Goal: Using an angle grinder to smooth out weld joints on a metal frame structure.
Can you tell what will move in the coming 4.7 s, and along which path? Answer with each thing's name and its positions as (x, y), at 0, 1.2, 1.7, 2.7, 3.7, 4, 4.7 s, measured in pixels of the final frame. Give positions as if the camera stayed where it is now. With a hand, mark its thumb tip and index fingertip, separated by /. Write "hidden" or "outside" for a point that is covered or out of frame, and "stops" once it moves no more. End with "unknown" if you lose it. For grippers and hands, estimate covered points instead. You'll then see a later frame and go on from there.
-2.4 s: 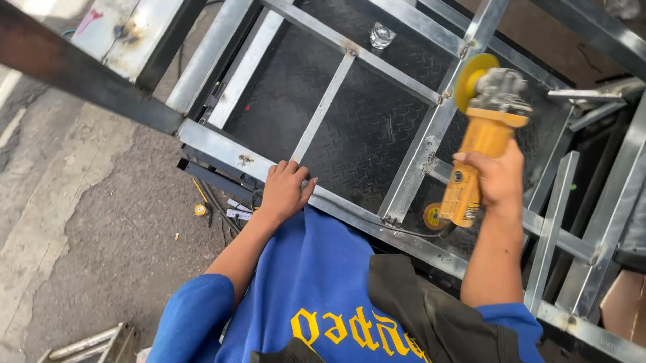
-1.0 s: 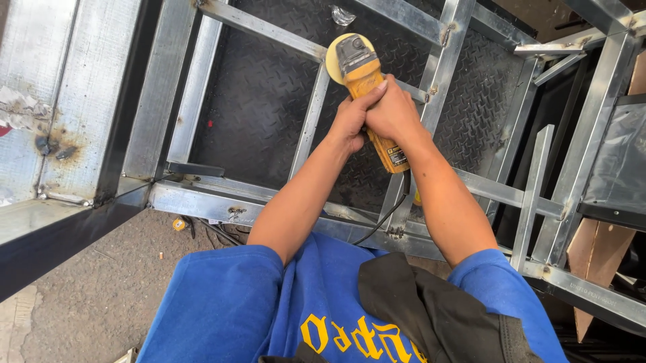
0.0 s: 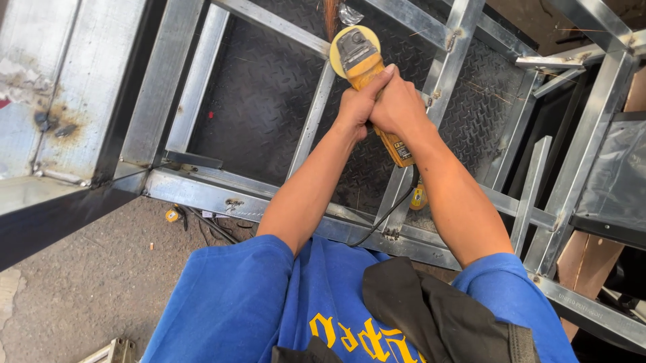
left hand: (394, 70)/(390, 79) (407, 78)/(386, 84) (408, 81)/(386, 90) (406, 78)/(386, 82) (400, 78)/(377, 83) (400, 70)/(378, 74) (395, 69)/(378, 76)
right hand: (363, 94)/(382, 87) (378, 96)/(391, 87) (380, 93)/(390, 97) (373, 100)/(389, 87) (365, 98)/(382, 83) (367, 90)/(382, 76) (372, 93)/(382, 80)

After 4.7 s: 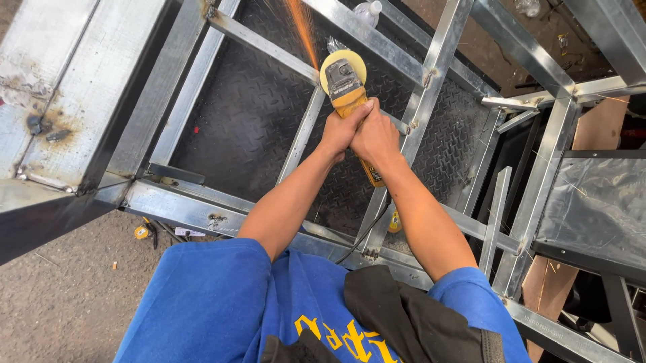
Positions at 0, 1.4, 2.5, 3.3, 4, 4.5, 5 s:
yellow corded angle grinder: (354, 111) (366, 120) (370, 128) (362, 117) (365, 114) stops
left hand: (379, 99)/(362, 104) (393, 114)/(369, 116) (399, 111)/(374, 121) (382, 103)/(370, 109) (386, 107)/(371, 106) (384, 101)/(368, 99) (385, 108)/(368, 103)

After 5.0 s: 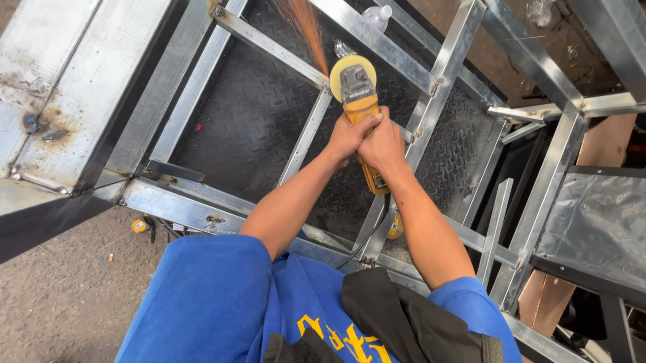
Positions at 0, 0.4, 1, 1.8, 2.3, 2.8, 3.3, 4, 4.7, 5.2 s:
left hand: (388, 114)/(371, 109) (387, 116)/(371, 110) (388, 116)/(370, 110) (386, 110)/(371, 104) (388, 113)/(374, 107) (385, 115)/(371, 110) (384, 112)/(369, 106) (382, 113)/(371, 109) (387, 107)/(372, 116) (381, 103)/(370, 116)
right hand: (361, 129)/(373, 114) (356, 133)/(368, 118) (363, 129)/(371, 117) (366, 118)/(371, 110) (368, 121)/(374, 113) (367, 127)/(374, 116) (364, 123)/(373, 112) (364, 125)/(371, 117) (361, 122)/(372, 123) (357, 122)/(374, 118)

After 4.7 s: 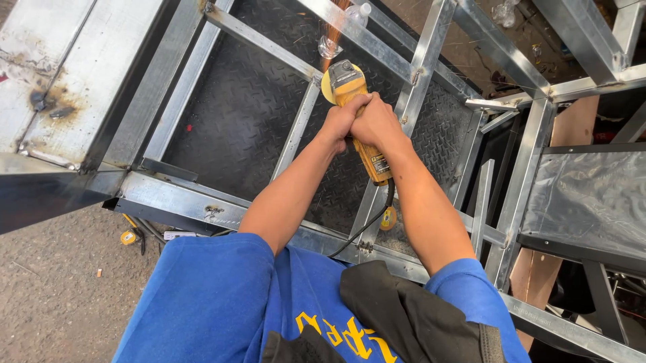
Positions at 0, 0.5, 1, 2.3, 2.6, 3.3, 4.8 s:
yellow corded angle grinder: (358, 113) (354, 112) (356, 114) (433, 95) (477, 142) (416, 186) (399, 174)
left hand: (377, 92)/(362, 106) (370, 90)/(360, 106) (372, 95)/(363, 107) (332, 240)/(322, 239) (356, 220)/(351, 208) (393, 194)/(381, 199) (421, 174)/(402, 178)
right hand: (354, 106)/(364, 109) (349, 109)/(364, 106) (349, 115)/(365, 110) (431, 90)/(411, 90) (475, 141)/(459, 129) (401, 195)/(417, 185) (385, 201)/(418, 175)

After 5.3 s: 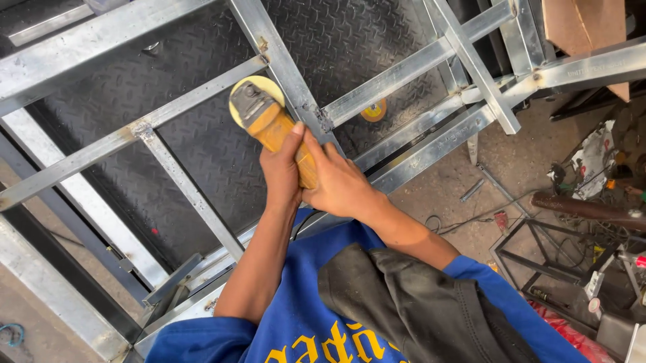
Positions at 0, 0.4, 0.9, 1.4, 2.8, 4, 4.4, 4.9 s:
yellow corded angle grinder: (284, 139) (325, 116) (322, 100) (317, 102) (313, 90) (315, 69) (312, 77) (310, 71)
left hand: (303, 125)/(294, 131) (350, 101)/(337, 102) (343, 77)/(333, 90) (332, 75)/(329, 86) (331, 64)/(326, 76) (347, 50)/(327, 55) (341, 60)/(320, 67) (336, 54)/(318, 59)
right hand: (305, 194)/(304, 128) (322, 168)/(335, 102) (322, 155)/(333, 81) (329, 154)/(331, 78) (327, 140)/(326, 66) (317, 101)/(328, 62) (319, 106)/(324, 68) (318, 100)/(324, 67)

